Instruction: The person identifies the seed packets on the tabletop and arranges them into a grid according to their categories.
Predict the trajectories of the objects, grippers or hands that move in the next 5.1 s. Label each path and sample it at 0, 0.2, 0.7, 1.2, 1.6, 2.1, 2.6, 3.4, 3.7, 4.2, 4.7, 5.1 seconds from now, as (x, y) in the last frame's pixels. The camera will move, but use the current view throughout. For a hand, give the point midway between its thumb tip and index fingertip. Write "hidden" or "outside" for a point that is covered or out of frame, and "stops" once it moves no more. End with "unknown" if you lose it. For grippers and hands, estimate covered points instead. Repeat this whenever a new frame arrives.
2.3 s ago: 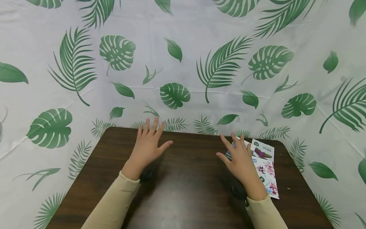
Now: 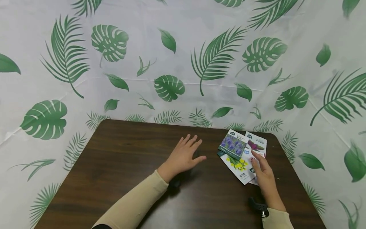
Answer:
lavender seed packet: (233, 144) (233, 144) (233, 144) (233, 144) (235, 145) (231, 145) (227, 147) (216, 146) (215, 146) (212, 144) (208, 145) (206, 145)
yellow flower seed packet: (237, 165) (237, 165) (237, 165) (237, 165) (237, 165) (237, 165) (237, 165) (237, 163) (237, 162) (235, 161) (237, 157) (237, 155)
left hand: (206, 149) (212, 152) (234, 169) (238, 163) (237, 161) (232, 158) (229, 159) (222, 155) (220, 154) (218, 154) (216, 154) unknown
right hand: (254, 155) (255, 155) (253, 156) (248, 158) (244, 164) (245, 165) (245, 166) (242, 166) stops

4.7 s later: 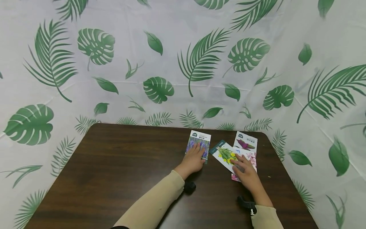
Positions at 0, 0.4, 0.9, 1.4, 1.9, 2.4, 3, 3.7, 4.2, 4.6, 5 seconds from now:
lavender seed packet: (198, 145) (195, 145) (192, 146) (185, 144) (178, 144) (174, 143) (161, 142) (147, 143) stops

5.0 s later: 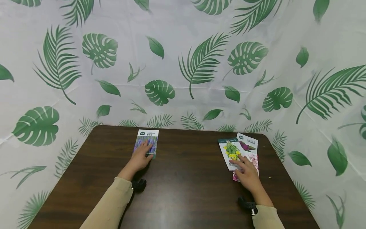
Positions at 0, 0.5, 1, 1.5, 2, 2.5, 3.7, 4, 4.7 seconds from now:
yellow flower seed packet: (232, 153) (230, 152) (227, 153) (226, 154) (222, 155) (215, 153) (195, 145) (192, 146) (186, 147)
right hand: (235, 165) (234, 165) (228, 166) (225, 165) (221, 166) (213, 163) (193, 155) (192, 154) (188, 157)

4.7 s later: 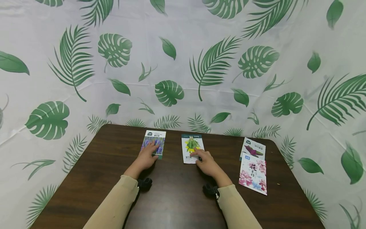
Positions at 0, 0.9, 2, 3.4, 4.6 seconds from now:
right hand: (195, 159) (190, 159) (189, 158) (199, 150) (246, 146)

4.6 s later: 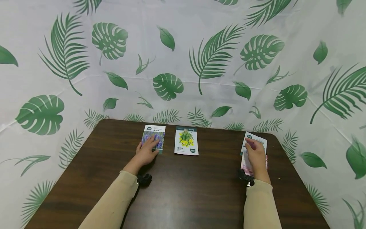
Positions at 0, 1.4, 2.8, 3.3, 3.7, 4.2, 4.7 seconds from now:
purple leaf seed packet: (254, 146) (249, 145) (226, 143) (224, 143) (220, 147) (219, 154) (219, 164)
right hand: (248, 141) (245, 148) (221, 146) (220, 146) (217, 150) (217, 158) (217, 167)

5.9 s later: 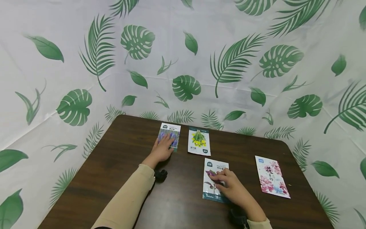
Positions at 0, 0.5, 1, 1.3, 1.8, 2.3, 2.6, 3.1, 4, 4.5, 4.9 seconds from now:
purple leaf seed packet: (216, 180) (205, 179) (194, 179) (186, 178) (172, 180) (168, 181) (165, 180) stops
right hand: (214, 182) (203, 181) (192, 180) (185, 180) (175, 181) (174, 188) (171, 188) (171, 189) (183, 170) (207, 156) (220, 157)

